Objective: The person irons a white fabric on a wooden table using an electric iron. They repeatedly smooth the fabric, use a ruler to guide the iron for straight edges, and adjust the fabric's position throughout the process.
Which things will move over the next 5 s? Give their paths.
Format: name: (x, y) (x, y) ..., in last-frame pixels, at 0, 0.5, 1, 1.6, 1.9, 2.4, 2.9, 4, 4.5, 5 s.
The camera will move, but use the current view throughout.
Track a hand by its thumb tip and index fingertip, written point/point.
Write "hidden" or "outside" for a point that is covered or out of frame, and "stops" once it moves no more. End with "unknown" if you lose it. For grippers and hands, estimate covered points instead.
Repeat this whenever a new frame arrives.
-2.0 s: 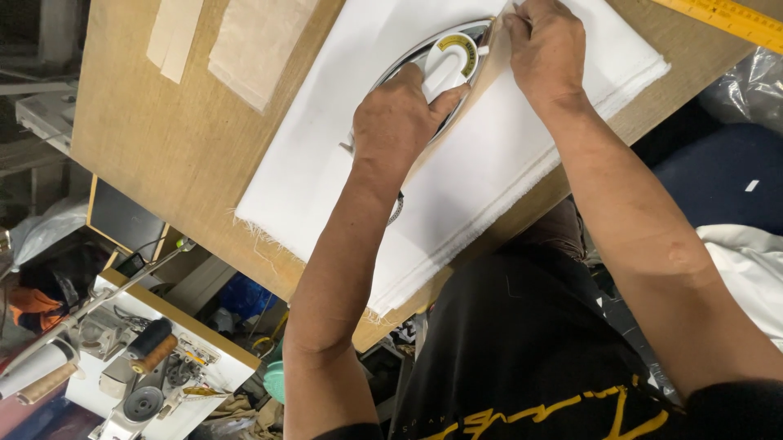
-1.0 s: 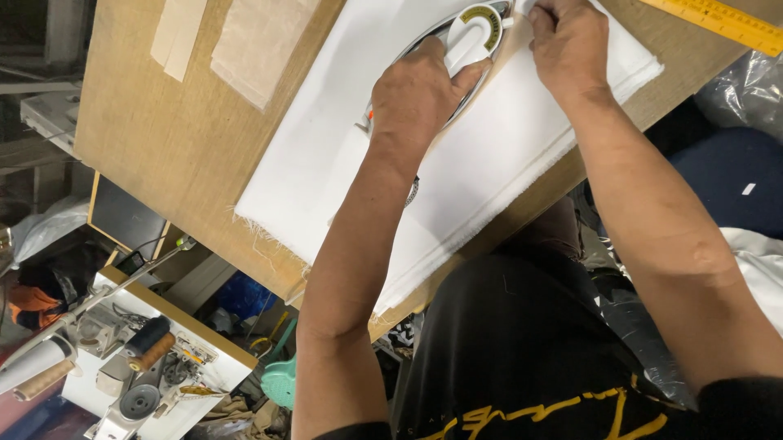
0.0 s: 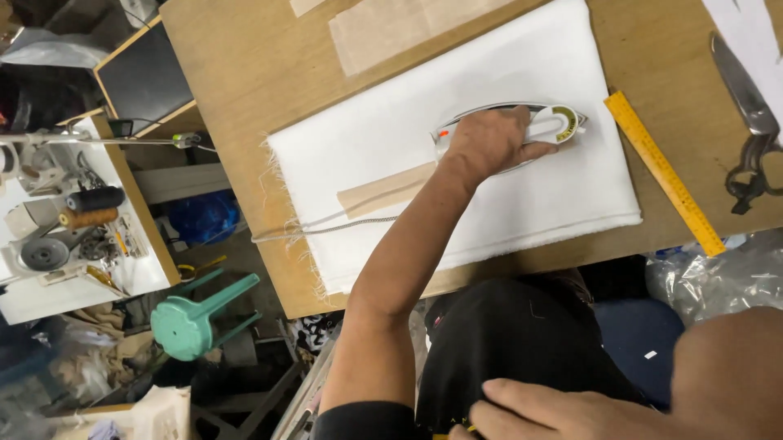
white and chrome electric iron: (509, 133) (506, 131) (514, 135) (517, 144) (518, 149) (513, 152) (498, 152) (503, 142) (503, 160) (488, 181)
yellow ruler: (664, 174) (664, 174) (701, 162) (679, 128) (658, 126) (661, 96) (673, 88) (679, 50) (607, 44) (579, 62)
left hand: (553, 151)/(513, 132) (558, 148)/(517, 136) (574, 134)/(518, 131) (577, 143)/(521, 153) (579, 145)/(527, 154) (571, 156)/(515, 166) (546, 163)/(492, 173) (553, 150)/(499, 155) (553, 169)/(503, 179) (536, 193)/(489, 203)
right hand: (505, 405)/(459, 408) (610, 199)/(614, 188) (652, 159)/(673, 147) (660, 148)/(678, 128) (664, 142)/(679, 124) (653, 131)/(666, 105) (652, 134)/(667, 107) (629, 100)/(636, 68) (585, 91)/(570, 89) (563, 111)/(550, 108)

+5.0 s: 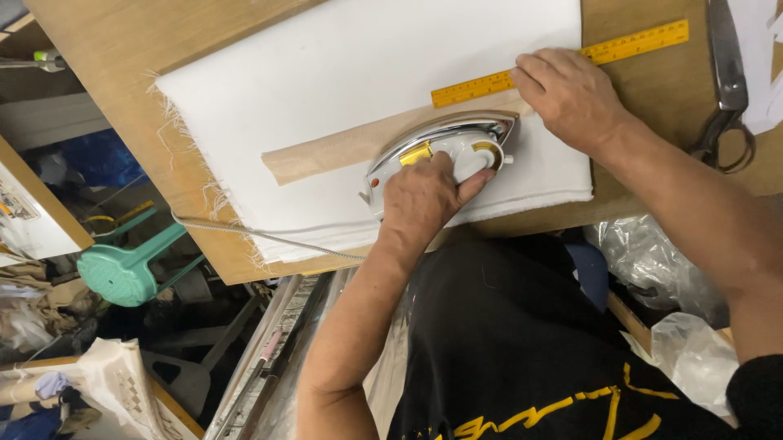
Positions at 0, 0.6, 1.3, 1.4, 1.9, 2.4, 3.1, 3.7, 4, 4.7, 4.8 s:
white and chrome electric iron: (438, 156) (353, 178) (340, 121) (342, 121) (339, 131) (344, 136) (329, 128) (341, 133) (338, 145) (313, 173) (310, 179)
yellow ruler: (560, 64) (565, 66) (557, 70) (556, 70) (543, 77) (551, 72) (550, 74) (545, 75) (537, 79) (463, 97) (459, 101)
folded beige fabric strip: (394, 130) (394, 130) (394, 130) (394, 130) (394, 130) (394, 130) (394, 130) (394, 130) (400, 141) (380, 145) (380, 148)
left hand: (490, 175)/(438, 182) (388, 187)/(344, 197) (377, 131)/(334, 126) (378, 137)/(334, 128) (381, 148)/(341, 136) (383, 153)/(340, 141) (369, 136)/(331, 131) (383, 147)/(340, 135) (378, 164)/(340, 152) (354, 194)/(313, 188) (350, 198)/(310, 192)
right hand: (532, 73)/(517, 70) (512, 117)/(521, 71) (508, 120)/(524, 71) (506, 120)/(523, 72) (504, 118)/(521, 71) (506, 116)/(521, 70) (508, 116)/(522, 71) (508, 116)/(522, 71) (501, 115)/(521, 71) (434, 132)/(447, 92) (430, 135)/(442, 96)

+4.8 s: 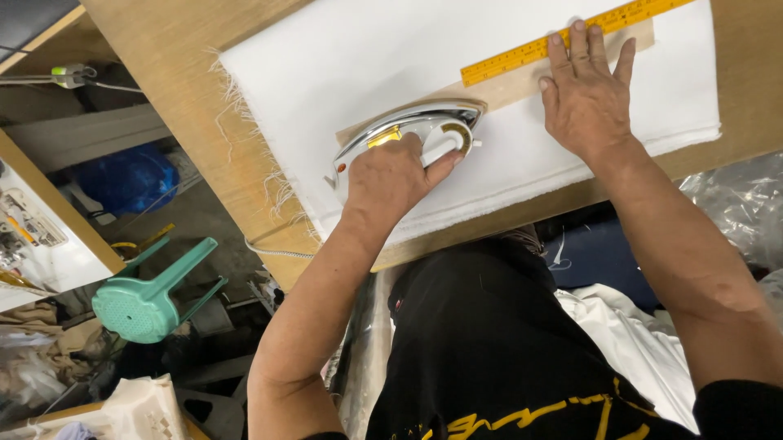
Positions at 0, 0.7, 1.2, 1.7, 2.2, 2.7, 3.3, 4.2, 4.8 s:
white and chrome electric iron: (409, 144) (312, 142) (367, 106) (372, 114) (368, 134) (347, 167) (279, 147) (317, 132) (315, 135)
yellow ruler: (582, 32) (574, 42) (576, 45) (574, 45) (575, 34) (516, 57) (509, 66) (521, 61) (523, 59)
folded beige fabric strip: (499, 93) (500, 96) (500, 96) (500, 96) (502, 87) (473, 101) (477, 107) stops
left hand: (459, 159)/(406, 161) (355, 145)/(308, 149) (411, 119)/(363, 111) (412, 124)/(364, 120) (409, 152)/(360, 140) (391, 185)/(348, 177) (309, 148)/(279, 140) (355, 150)/(314, 136) (354, 154)/(314, 140)
right hand: (545, 78)/(556, 33) (542, 92)/(553, 45) (544, 91)/(554, 45) (544, 91)/(553, 45) (543, 74)/(562, 29) (479, 103)/(489, 59) (477, 111)/(488, 66) (478, 111)/(489, 65) (482, 105)/(491, 60)

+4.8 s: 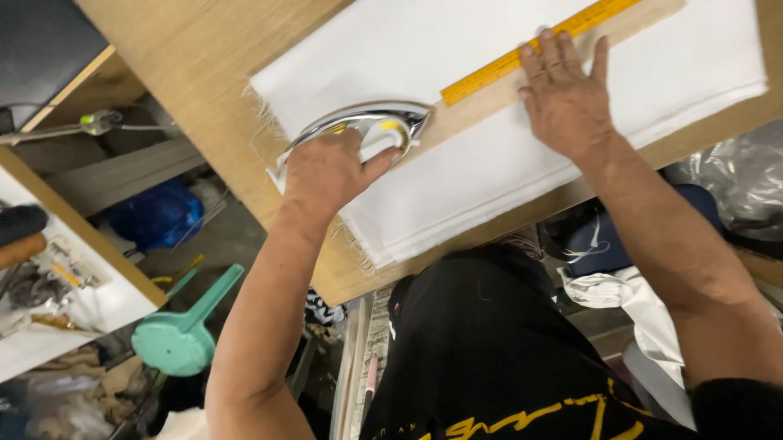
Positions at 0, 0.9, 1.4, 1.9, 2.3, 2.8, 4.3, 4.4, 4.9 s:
white and chrome electric iron: (355, 142) (363, 138) (348, 169) (326, 197) (302, 216) (236, 204) (138, 68) stops
yellow ruler: (558, 37) (547, 42) (527, 52) (483, 74) (461, 91) (451, 98) (454, 108) (454, 106) (441, 126)
folded beige fabric strip: (516, 88) (516, 88) (496, 97) (510, 87) (509, 91) (498, 103) stops
left hand: (397, 155)/(352, 148) (409, 146)/(362, 144) (392, 181)/(352, 179) (371, 209)/(333, 210) (336, 225)/(305, 226) (240, 226)/(210, 216) (174, 136)/(143, 126) (203, 162)/(177, 150) (348, 187)/(340, 169)
right hand: (519, 90)/(522, 44) (524, 86)/(526, 44) (501, 91)/(506, 52) (453, 122)/(453, 83) (431, 138)/(433, 98) (417, 149)/(422, 107) (418, 156)/(424, 114) (419, 158)/(425, 115) (413, 173)/(417, 133)

